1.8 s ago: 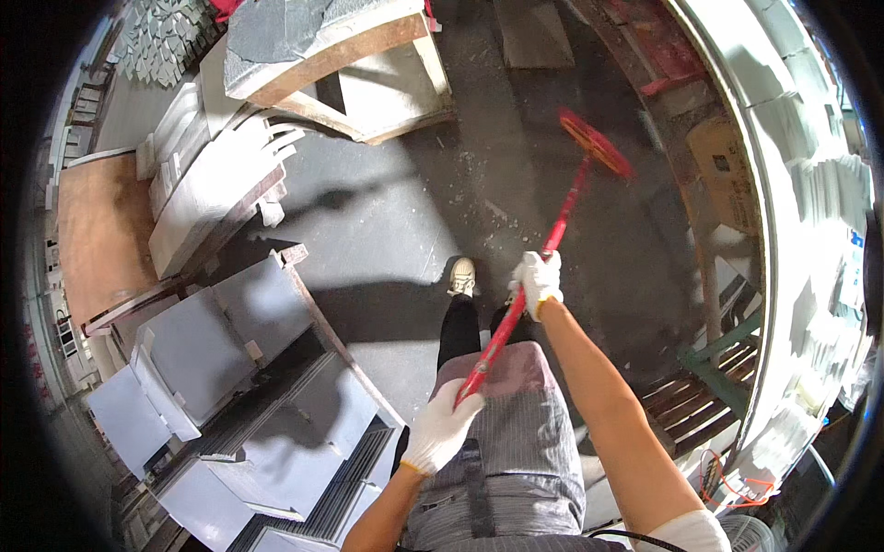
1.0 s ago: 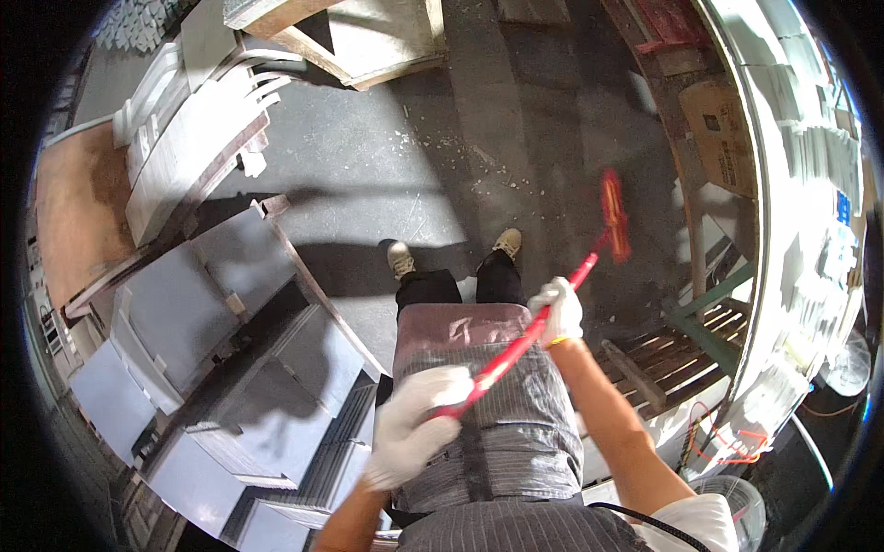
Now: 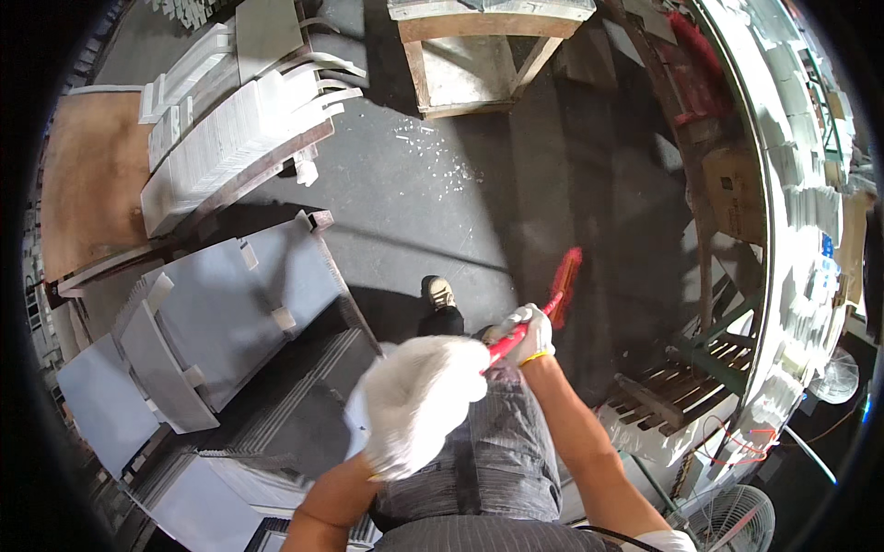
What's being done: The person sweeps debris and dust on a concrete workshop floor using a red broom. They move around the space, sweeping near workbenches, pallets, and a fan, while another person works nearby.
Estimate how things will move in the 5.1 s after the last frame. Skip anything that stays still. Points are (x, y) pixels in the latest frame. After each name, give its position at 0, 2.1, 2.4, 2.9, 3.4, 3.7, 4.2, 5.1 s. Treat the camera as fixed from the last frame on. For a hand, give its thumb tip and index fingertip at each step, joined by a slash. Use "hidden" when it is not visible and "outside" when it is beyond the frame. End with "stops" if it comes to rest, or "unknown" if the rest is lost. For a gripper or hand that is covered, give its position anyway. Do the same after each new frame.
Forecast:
red broom: (550, 309) (396, 90) (409, 79) (420, 148) (475, 295) (577, 485) (571, 116) (329, 123)
wooden stool with grey top: (477, 44) (543, 51) (571, 87) (599, 135) (610, 195) (586, 184) stops
left hand: (448, 383)/(453, 362) (224, 306)/(261, 271) (205, 233)/(249, 217) (173, 228)/(235, 205) (122, 516)/(118, 396) unknown
right hand: (521, 300)/(521, 309) (558, 91)/(556, 79) (596, 153)/(600, 134) (640, 260)/(644, 251) (648, 340)/(650, 339) (640, 380)/(642, 378) (604, 409)/(597, 408) (402, 150)/(370, 155)

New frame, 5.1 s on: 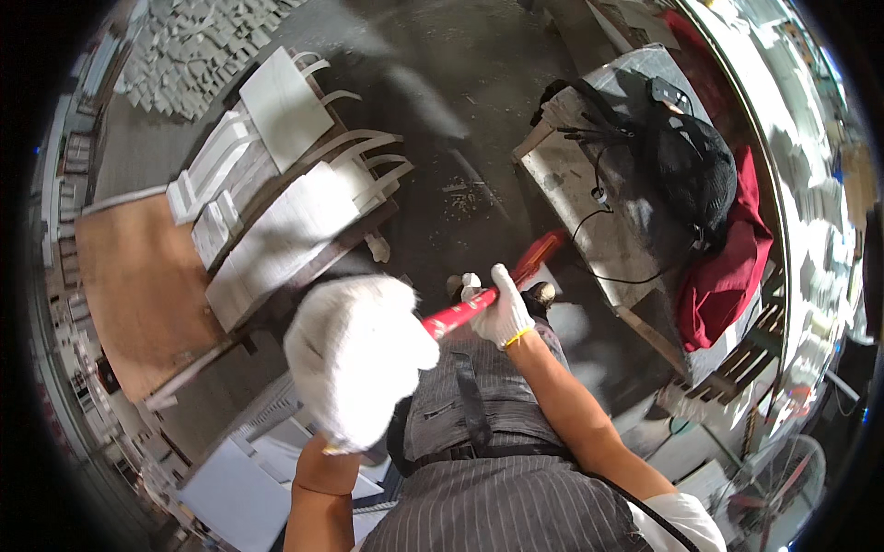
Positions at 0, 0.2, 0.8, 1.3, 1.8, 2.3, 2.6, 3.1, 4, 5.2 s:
red broom: (479, 302) (438, 268) (366, 207) (392, 138) (429, 7) outside outside outside outside (404, 12)
left hand: (376, 313)/(391, 289) (331, 222)/(347, 211) (205, 185)/(233, 178) (296, 105)/(320, 103) outside outside outside outside outside outside
right hand: (500, 266)/(474, 274) (447, 244)/(439, 251) (388, 183)/(384, 186) (410, 133)/(406, 139) (430, 45)/(431, 49) (446, 19)/(446, 19) outside (450, 8)/(465, 30) outside (398, 22)/(393, 22)

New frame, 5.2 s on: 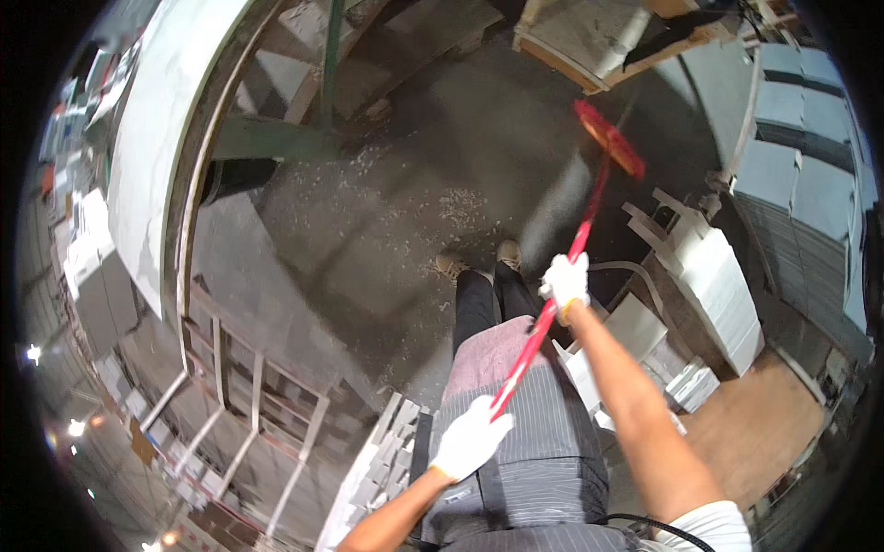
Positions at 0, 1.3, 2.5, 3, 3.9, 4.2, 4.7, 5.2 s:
red broom: (577, 246) (289, 343) (264, 301) (263, 285) (252, 212) (243, 218) (265, 285) (261, 192)
left hand: (506, 424)/(488, 417) (350, 505)/(352, 505) (319, 444)/(323, 446) (321, 442)/(328, 445) (266, 279)/(271, 278) (256, 308)/(264, 310) (288, 461)/(293, 460) (276, 261)/(281, 263)
right hand: (557, 256)/(559, 262) (298, 354)/(317, 329) (274, 314)/(285, 294) (284, 294)/(295, 270) (260, 226)/(269, 219) (260, 226)/(267, 222) (261, 312)/(274, 300) (268, 205)/(270, 210)

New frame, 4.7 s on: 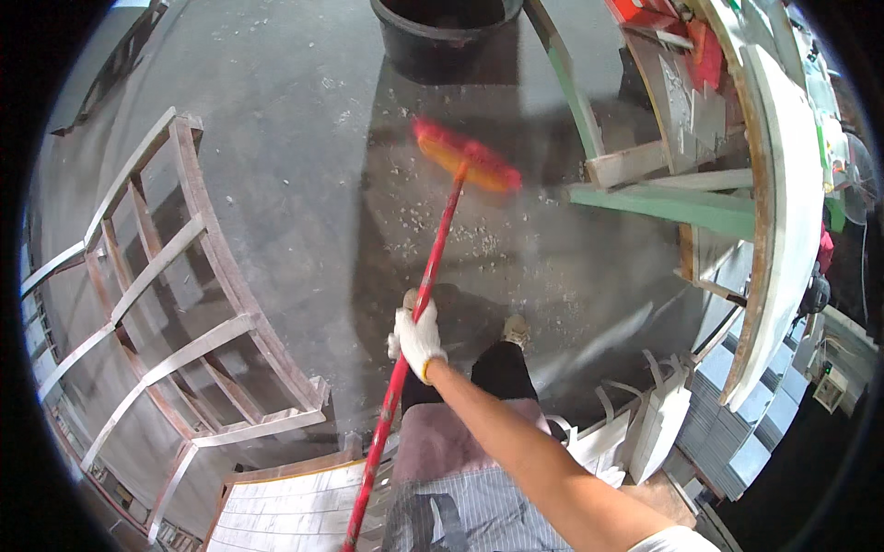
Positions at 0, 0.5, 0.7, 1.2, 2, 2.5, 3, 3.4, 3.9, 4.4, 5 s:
red broom: (430, 276) (531, 171) (551, 157) (469, 218) (456, 342) (516, 400) (519, 399) (565, 385) (645, 395) (558, 372) (590, 385)
left hand: (364, 537)/(354, 531) (477, 260)/(463, 260) (504, 217)/(491, 214) (371, 441)/(359, 437) outside/(369, 547) (417, 538)/(401, 531) outside outside (571, 493)/(560, 487) outside outside
right hand: (401, 310)/(419, 300) (503, 183)/(505, 192) (516, 167)/(517, 176) (448, 224)/(458, 227) (426, 368)/(438, 361) (543, 338)/(544, 334) (487, 410)/(499, 403) (517, 370)/(521, 366) (625, 385)/(619, 383) (535, 398)/(523, 392) (564, 374)/(552, 371)

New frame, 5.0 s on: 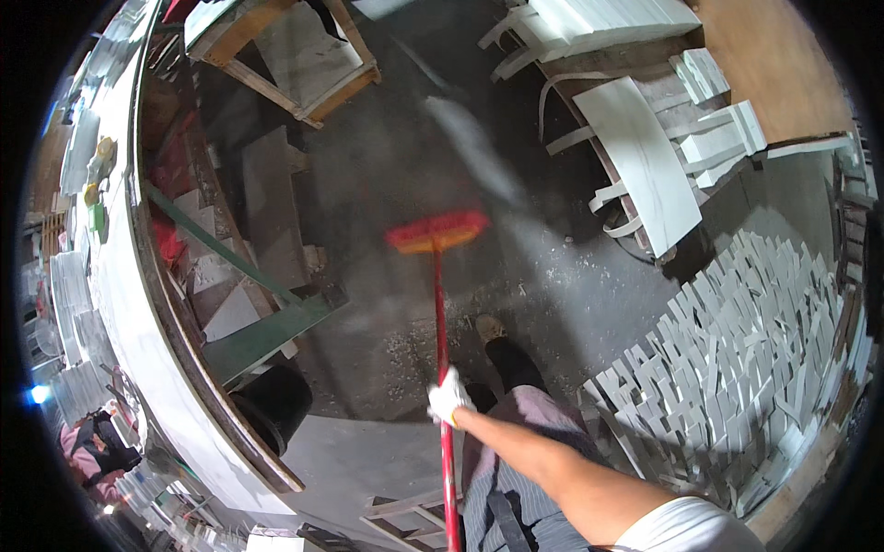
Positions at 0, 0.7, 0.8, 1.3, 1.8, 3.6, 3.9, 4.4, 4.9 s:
red broom: (442, 352) (551, 252) (541, 297) (531, 366) (444, 458) (507, 480) (536, 479) (484, 505) (454, 508)
left hand: (485, 550)/(475, 551) (518, 434)/(509, 430) (492, 489)/(486, 486) (438, 534)/(427, 528) outside outside outside outside outside
right hand: (428, 384)/(442, 370) (530, 269)/(551, 259) (519, 319)/(539, 309) (503, 386)/(516, 377) (423, 457)/(433, 451) (477, 488)/(491, 477) (510, 477)/(521, 470) (461, 495)/(479, 490) (420, 515)/(432, 505)

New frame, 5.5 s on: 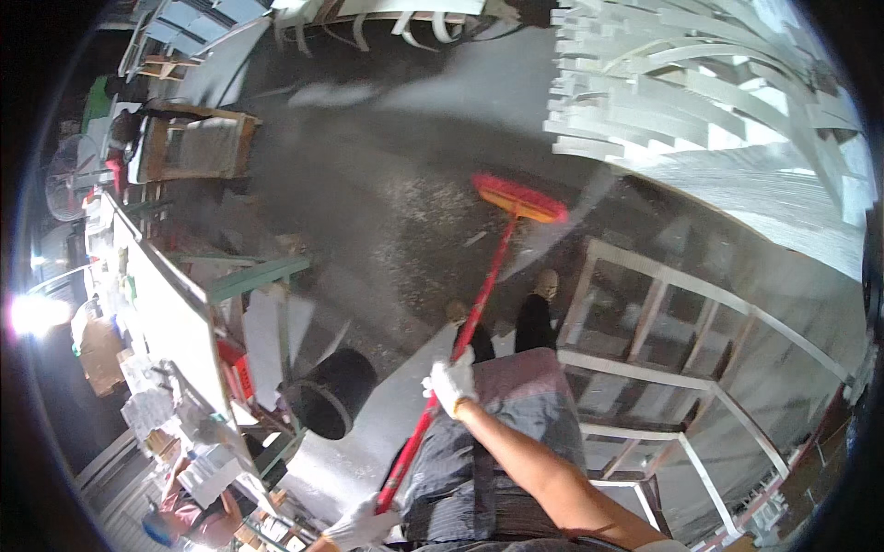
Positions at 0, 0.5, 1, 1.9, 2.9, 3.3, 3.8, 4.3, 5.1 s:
red broom: (470, 326) (637, 312) (725, 280) (435, 321) (404, 303) (414, 382) (382, 412) (446, 459) (407, 438)
left hand: (399, 517)/(391, 511) (466, 453)/(460, 443) (688, 331)/(674, 330) (345, 511)/(344, 508) (429, 455)/(429, 454) (473, 531)/(475, 531) (455, 503)/(459, 506) outside outside/(436, 551)
right hand: (438, 350)/(462, 346) (595, 310)/(609, 309) (694, 275)/(696, 282) (402, 330)/(421, 326) (405, 315)/(421, 309) (419, 413)/(431, 397) (398, 428)/(414, 437) (457, 480)/(468, 455) (425, 441)/(428, 440)

